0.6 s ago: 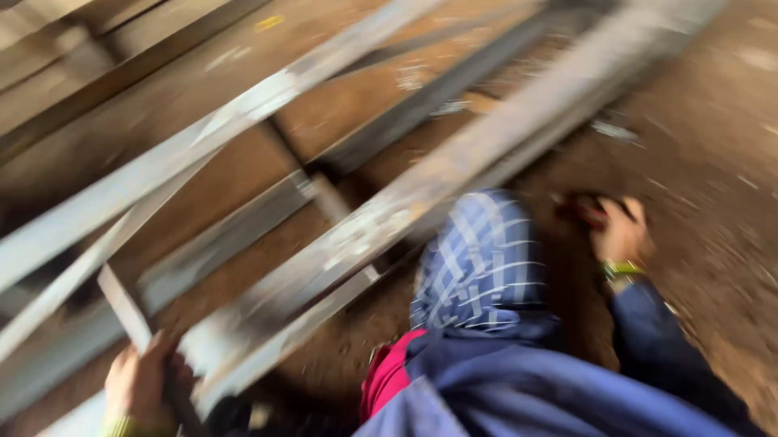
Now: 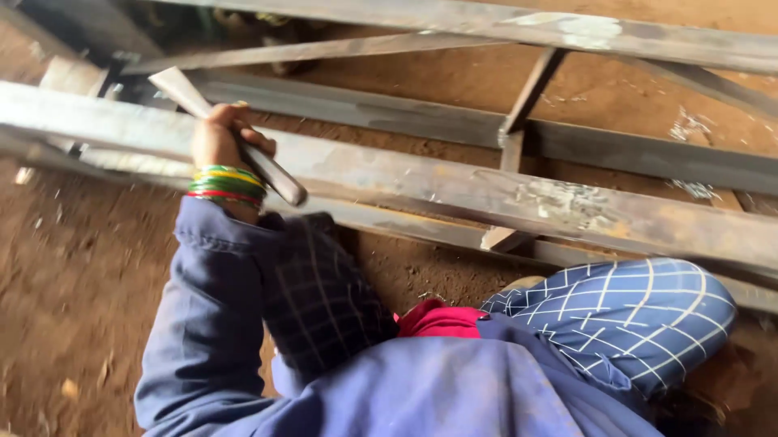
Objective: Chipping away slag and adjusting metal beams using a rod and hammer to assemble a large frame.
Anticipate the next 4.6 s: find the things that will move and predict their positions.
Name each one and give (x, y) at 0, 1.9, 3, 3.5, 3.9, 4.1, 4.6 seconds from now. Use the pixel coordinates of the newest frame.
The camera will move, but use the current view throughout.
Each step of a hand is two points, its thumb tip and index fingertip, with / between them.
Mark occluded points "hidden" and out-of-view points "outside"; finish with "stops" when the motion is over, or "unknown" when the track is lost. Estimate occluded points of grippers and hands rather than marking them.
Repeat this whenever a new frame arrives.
steel chisel rod: (229, 136) (282, 249) (292, 254) (287, 246) (359, 245) (395, 246) (326, 232)
left hand: (234, 104)/(236, 111) (303, 231)/(294, 238) (324, 239)/(308, 244) (322, 226)/(306, 233) (375, 244)/(368, 245) (403, 242)/(399, 244) (336, 227)/(340, 236)

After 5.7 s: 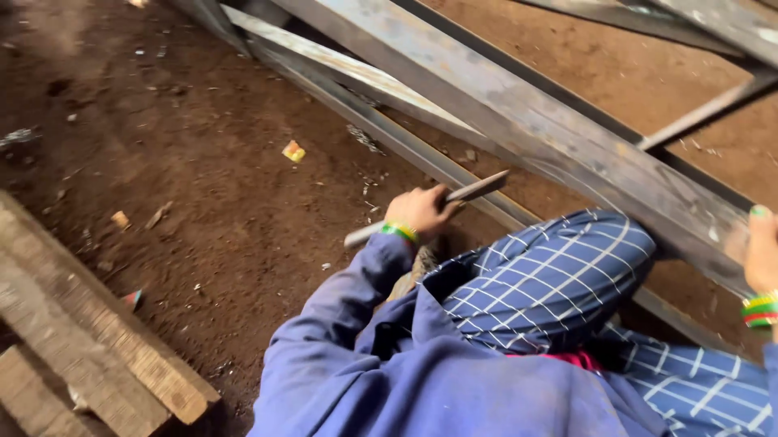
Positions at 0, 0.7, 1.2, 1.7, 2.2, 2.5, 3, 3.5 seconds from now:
steel chisel rod: (427, 208) (333, 280) hidden hidden hidden hidden hidden hidden
left hand: (456, 204)/(440, 200) (339, 255)/(330, 247) (539, 118)/(551, 98) (668, 230)/(675, 218) (719, 186)/(682, 165) (694, 187)/(663, 163) (696, 195)/(660, 173) (715, 226)/(680, 206)

